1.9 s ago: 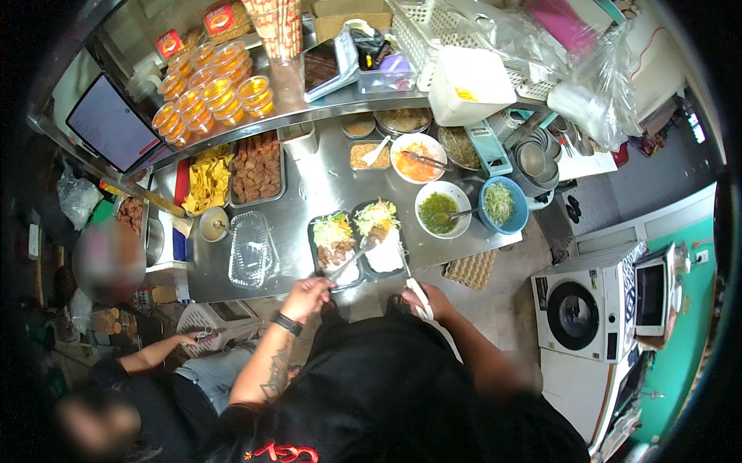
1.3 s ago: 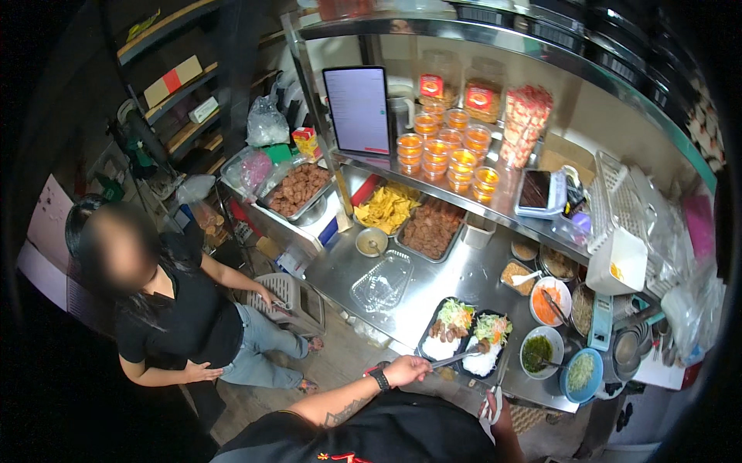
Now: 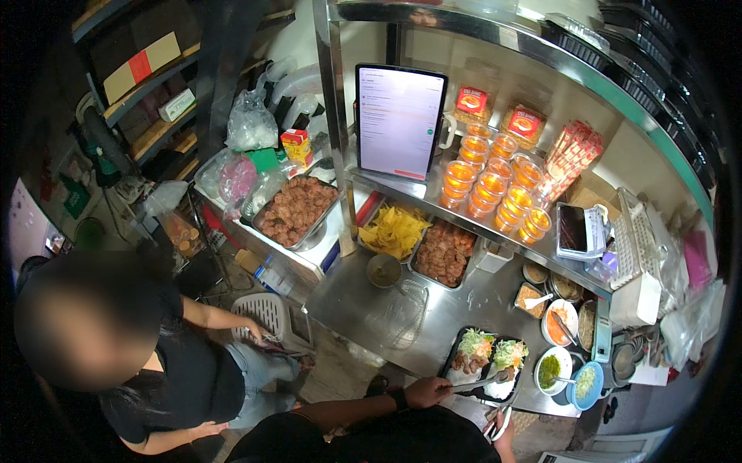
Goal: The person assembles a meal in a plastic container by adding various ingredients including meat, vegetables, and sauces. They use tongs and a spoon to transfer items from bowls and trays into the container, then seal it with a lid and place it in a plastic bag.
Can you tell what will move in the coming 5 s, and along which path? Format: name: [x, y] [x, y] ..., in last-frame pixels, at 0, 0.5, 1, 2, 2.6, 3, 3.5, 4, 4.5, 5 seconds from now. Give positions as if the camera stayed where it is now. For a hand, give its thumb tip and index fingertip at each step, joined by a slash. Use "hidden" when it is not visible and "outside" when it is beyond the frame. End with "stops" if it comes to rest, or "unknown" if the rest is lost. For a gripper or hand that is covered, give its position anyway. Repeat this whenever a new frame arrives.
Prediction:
metal tongs: [475, 384] [474, 384] [473, 386] [473, 373] [469, 380] [470, 377] [440, 301] [419, 269] [426, 281] [468, 387]
white-handled kitchen scissors: [506, 417] [505, 417] [501, 408] [515, 400] [505, 403] [505, 402] [510, 406] [497, 419] [501, 415] [490, 404]
grilled meat piece: hidden hidden hidden hidden hidden hidden hidden hidden [457, 284] [508, 372]
left hand: [451, 391]/[446, 393] [450, 392]/[452, 398] [450, 392]/[450, 400] [456, 367]/[451, 374] [447, 377]/[444, 384] [448, 375]/[444, 385] [422, 312]/[414, 311] [412, 276]/[399, 268] [408, 284]/[398, 287] [447, 391]/[449, 398]
right hand: [501, 412]/[495, 417] [498, 420]/[497, 413] [498, 405]/[488, 409] [508, 404]/[506, 407] [498, 406]/[495, 409] [496, 408]/[498, 413] [502, 414]/[500, 416] [489, 423]/[486, 421] [493, 421]/[492, 419] [483, 405]/[475, 403]

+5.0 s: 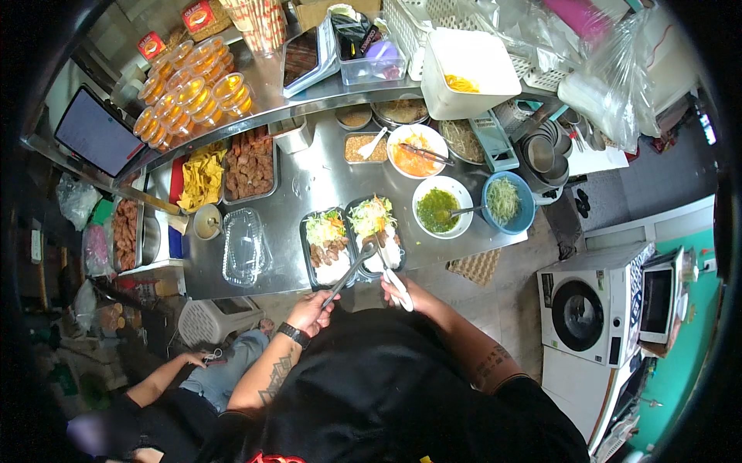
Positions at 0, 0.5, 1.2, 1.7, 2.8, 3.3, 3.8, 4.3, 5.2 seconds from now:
metal tongs: [348, 274] [349, 276] [341, 270] [345, 272] [223, 210] [289, 240] [356, 266] [341, 280] [231, 204]
white-handled kitchen scissors: [392, 277] [396, 277] [407, 269] [413, 280] [405, 292] [409, 283] [421, 285] [407, 277] [413, 291]
left hand: [328, 291]/[336, 297] [331, 294]/[338, 299] [318, 282]/[324, 289] [321, 287]/[327, 296] [219, 223]/[216, 226] [270, 267]/[279, 272] [334, 287]/[339, 294] [318, 294]/[323, 302] [218, 221]/[213, 219]
right hand: [380, 284]/[378, 283] [383, 278]/[390, 287] [400, 281]/[406, 281] [405, 293]/[415, 292] [399, 307]/[404, 301] [401, 298]/[405, 291] [413, 296]/[412, 293] [399, 291]/[406, 291] [405, 306]/[409, 296]

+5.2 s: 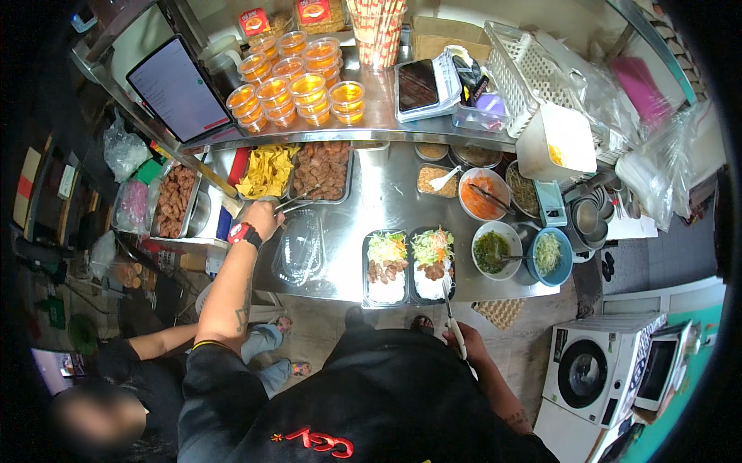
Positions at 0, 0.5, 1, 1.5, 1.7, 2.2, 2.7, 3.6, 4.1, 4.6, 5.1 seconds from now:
metal tongs: [298, 201] [369, 261] [401, 294] [403, 284] [407, 282] [405, 288] [403, 285] [385, 303] [381, 309] [307, 213] [310, 196]
white-handled kitchen scissors: [452, 322] [447, 312] [450, 303] [457, 297] [458, 295] [455, 297] [457, 297] [440, 307] [443, 308] [451, 314] [452, 323]
grilled meat piece: [326, 186] [407, 239] [435, 270] [439, 267] [443, 263] [439, 268] stops
left hand: [281, 215]/[275, 211] [334, 274]/[342, 282] [374, 309]/[381, 315] [379, 293]/[385, 301] [382, 292]/[388, 300] [383, 297]/[388, 305] [378, 297]/[384, 306] [361, 316]/[369, 324] [365, 316]/[373, 324] [299, 232]/[291, 231] [299, 210]/[294, 214]
right hand: [443, 335]/[446, 326] [440, 325]/[439, 317] [442, 311]/[439, 306] [451, 305]/[449, 303] [452, 302]/[448, 302] [448, 302]/[445, 305] [449, 305]/[454, 308] [433, 315]/[438, 317] [438, 317]/[435, 317] [445, 324]/[439, 319] [445, 331]/[441, 325]

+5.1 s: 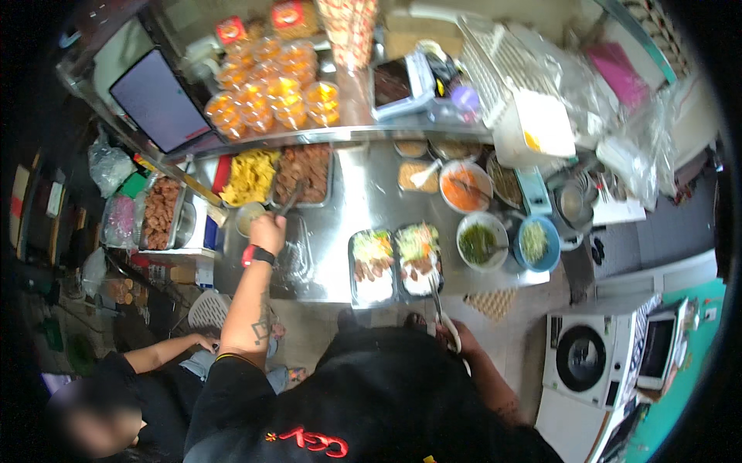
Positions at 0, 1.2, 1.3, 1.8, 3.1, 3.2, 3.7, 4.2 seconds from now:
metal tongs: [290, 201] [391, 284] [390, 282] [279, 212] [362, 294] [352, 304] [466, 223] [437, 294]
white-handled kitchen scissors: [443, 316] [442, 300] [438, 295] [445, 303] [450, 268] stops
fried spring roll: hidden hidden hidden hidden hidden hidden [438, 212] [410, 287]
left hand: [280, 216]/[276, 220] [367, 301]/[374, 308] [368, 299]/[375, 306] [274, 224]/[268, 230] [367, 299]/[365, 293] [349, 309]/[349, 308] [372, 319]/[366, 311] [399, 303]/[396, 290]
right hand: [436, 325]/[431, 319] [436, 305]/[428, 304] [431, 303]/[427, 302] [436, 312]/[437, 305] [476, 181]/[483, 180] [472, 162]/[479, 157] [492, 229]/[495, 232] [453, 304]/[461, 302]

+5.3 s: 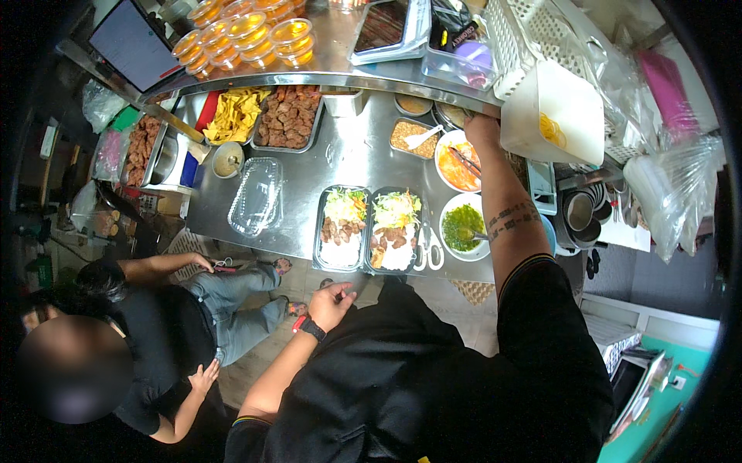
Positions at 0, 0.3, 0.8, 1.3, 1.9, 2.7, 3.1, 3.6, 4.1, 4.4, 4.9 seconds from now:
metal tongs: [466, 112] [477, 146] [420, 267] [490, 139] [479, 172] [433, 272] [411, 223] [312, 96] [316, 120] [335, 236] [328, 269]
reddish grilled sausage: hidden hidden hidden hidden hidden hidden hidden hidden [298, 99] [314, 201] [345, 238]
fried spring roll: hidden [455, 118] [390, 257] stops
fried spring roll: hidden hidden hidden hidden [455, 148] [402, 262] stops
left hand: [353, 296]/[348, 285] [359, 283]/[357, 269] [378, 260]/[371, 260] [373, 271]/[366, 267] [370, 274]/[363, 260] [381, 264]/[372, 259] [348, 269]/[343, 268] [263, 261]/[263, 256] [271, 262]/[271, 256] [343, 261]/[351, 259] [318, 292]/[324, 294]
right hand: [463, 116]/[476, 117] [484, 168]/[491, 168] [437, 282]/[447, 282] [489, 142]/[499, 138] [494, 195]/[501, 203] [452, 290]/[457, 295] [428, 248]/[429, 241] [309, 115]/[320, 108] [324, 145]/[332, 142] [347, 270]/[351, 264] [434, 259]/[436, 249]

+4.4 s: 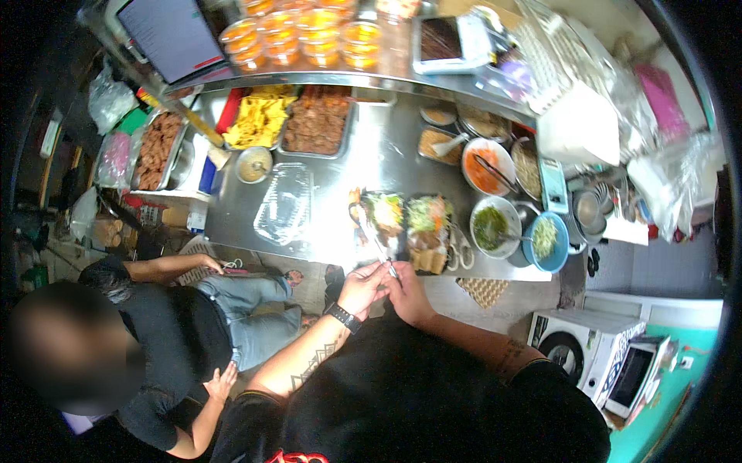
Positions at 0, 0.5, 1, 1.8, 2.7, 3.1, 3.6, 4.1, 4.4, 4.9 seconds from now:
metal tongs: [374, 241] [365, 274] [345, 286] [340, 273] stops
white-handled kitchen scissors: [459, 249] [459, 249] [462, 266] [403, 292] [407, 290] [403, 299] [409, 291] [405, 281] stops
reddish grilled sausage: [355, 206] [388, 241] [372, 263] [375, 259] [380, 254] stops
left hand: [384, 265]/[389, 263] [357, 297]/[361, 299] [332, 299]/[337, 307] [327, 276]/[329, 287] [325, 282]/[327, 292] [326, 285]/[328, 295] [325, 283]/[327, 291] stops
right hand: [388, 274]/[391, 267] [463, 259]/[464, 250] [461, 274]/[468, 255] [395, 303]/[398, 296] [398, 298]/[399, 295] [396, 310]/[396, 306] [402, 299]/[406, 300] [397, 287]/[403, 289] [396, 287]/[402, 290] [401, 294]/[408, 292]

